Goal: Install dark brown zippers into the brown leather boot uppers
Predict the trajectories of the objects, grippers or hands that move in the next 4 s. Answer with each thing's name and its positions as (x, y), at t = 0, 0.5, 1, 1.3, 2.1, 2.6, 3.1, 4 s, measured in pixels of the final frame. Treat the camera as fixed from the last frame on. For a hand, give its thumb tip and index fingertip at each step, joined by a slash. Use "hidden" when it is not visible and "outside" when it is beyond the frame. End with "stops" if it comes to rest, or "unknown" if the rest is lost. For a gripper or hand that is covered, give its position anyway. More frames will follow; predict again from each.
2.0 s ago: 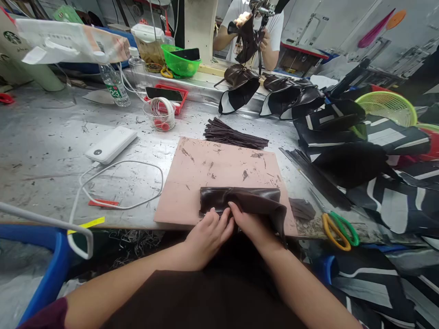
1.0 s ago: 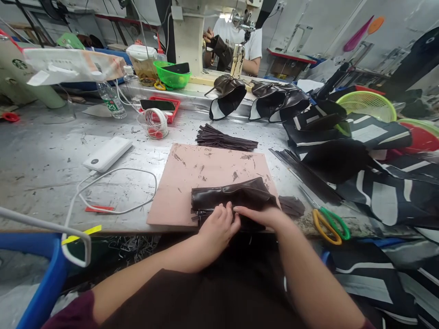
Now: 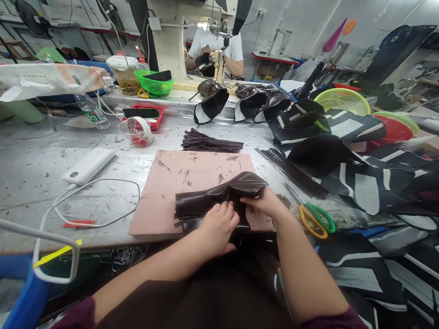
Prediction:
thin marking pen: hidden hidden hidden hidden (252, 204) (222, 216) (222, 216) (228, 213)
left hand: (235, 247)/(236, 213) (235, 247)/(234, 214) (208, 223)/(203, 213) (188, 209)/(184, 204) (198, 220)/(198, 211) stops
right hand: (240, 198)/(239, 185) (243, 194)/(238, 183) (240, 193)/(238, 188) (245, 188)/(240, 187) (247, 198)/(243, 201) (217, 215)/(217, 221) (217, 215)/(217, 221) (221, 211)/(222, 219)

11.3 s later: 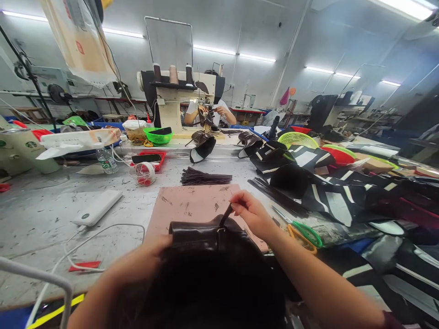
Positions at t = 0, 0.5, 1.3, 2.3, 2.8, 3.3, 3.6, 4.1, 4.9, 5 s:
brown leather boot upper: (209, 251) (214, 251) (216, 249) (229, 145) stops
dark brown zipper: hidden hidden hidden hidden hidden hidden hidden (225, 166) (222, 239) (222, 239)
left hand: (173, 243)/(181, 237) (205, 262)/(205, 242) (204, 259)/(204, 250) unknown
right hand: (233, 206)/(231, 205) (209, 218)/(206, 217) (219, 207)/(220, 208) (236, 156)/(238, 150) (265, 188)/(264, 187) (208, 178)/(206, 177) (201, 179)/(202, 177) (227, 161)/(224, 161) (223, 245)/(214, 239) (222, 246)/(214, 238)

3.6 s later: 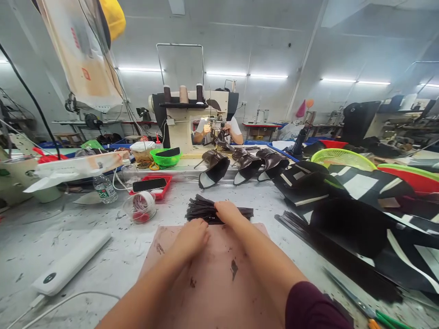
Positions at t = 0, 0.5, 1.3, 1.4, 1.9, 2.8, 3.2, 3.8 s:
brown leather boot upper: (350, 228) (350, 228) (350, 228) (350, 228) (350, 228) (350, 220) (425, 234) outside
dark brown zipper: hidden (244, 193) outside outside outside outside outside outside
left hand: (207, 235)/(207, 232) (221, 221)/(213, 211) outside outside outside unknown
right hand: (213, 212)/(214, 208) (248, 189)/(243, 189) outside outside outside (329, 212)/(309, 199) outside outside

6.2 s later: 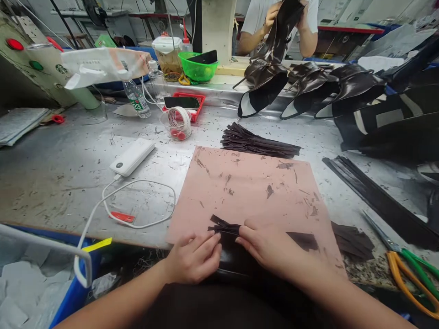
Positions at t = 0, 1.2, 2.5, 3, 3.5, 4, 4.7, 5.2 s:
brown leather boot upper: (235, 259) (235, 257) (275, 256) (279, 253) (282, 256) (290, 260) (287, 271) (284, 275)
dark brown zipper: (261, 234) (263, 232) (256, 228) (250, 227) (248, 224) (255, 222) (257, 232) (256, 231)
green and orange scissors: (405, 265) (405, 265) (405, 265) (405, 265) (405, 265) (405, 265) (394, 321) (333, 323)
left hand: (214, 251)/(220, 251) (231, 282)/(228, 235) (267, 294)/(260, 248) (274, 300)/(267, 249) (287, 287)/(278, 247) (300, 265)/(300, 234) (290, 273)/(298, 249) (288, 274)/(297, 250)
right hand: (239, 238)/(245, 245) (241, 232)/(247, 242) (288, 234)/(289, 229) (296, 234)/(295, 229) (298, 234)/(295, 229) (307, 253)/(297, 244) (378, 306)/(377, 268) (323, 325)/(299, 292)

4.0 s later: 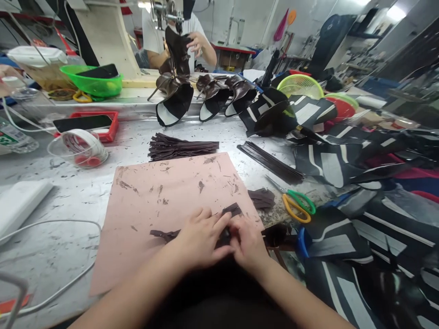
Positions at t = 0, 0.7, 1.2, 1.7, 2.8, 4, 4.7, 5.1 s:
brown leather boot upper: (225, 245) (225, 257) (224, 261) (226, 263) (222, 247) (235, 298) (240, 296) (236, 304)
dark brown zipper: (198, 227) (201, 236) (200, 235) (202, 235) (188, 235) (198, 268) stops
green and orange scissors: (294, 201) (293, 248) (264, 275) (254, 269) (296, 221) (324, 225) stops
left hand: (231, 246)/(228, 219) (227, 257)/(230, 233) (227, 259)/(230, 233) (225, 259)/(230, 234) (215, 240)/(216, 219) (231, 260)/(238, 256) (233, 267)/(239, 261) (229, 261)/(237, 260)
right hand: (234, 232)/(227, 229) (284, 243)/(279, 217) (256, 283)/(245, 267) (238, 265)/(235, 255) (295, 219)/(301, 208) (246, 258)/(237, 260) (242, 261)/(238, 264) (244, 262)/(235, 266)

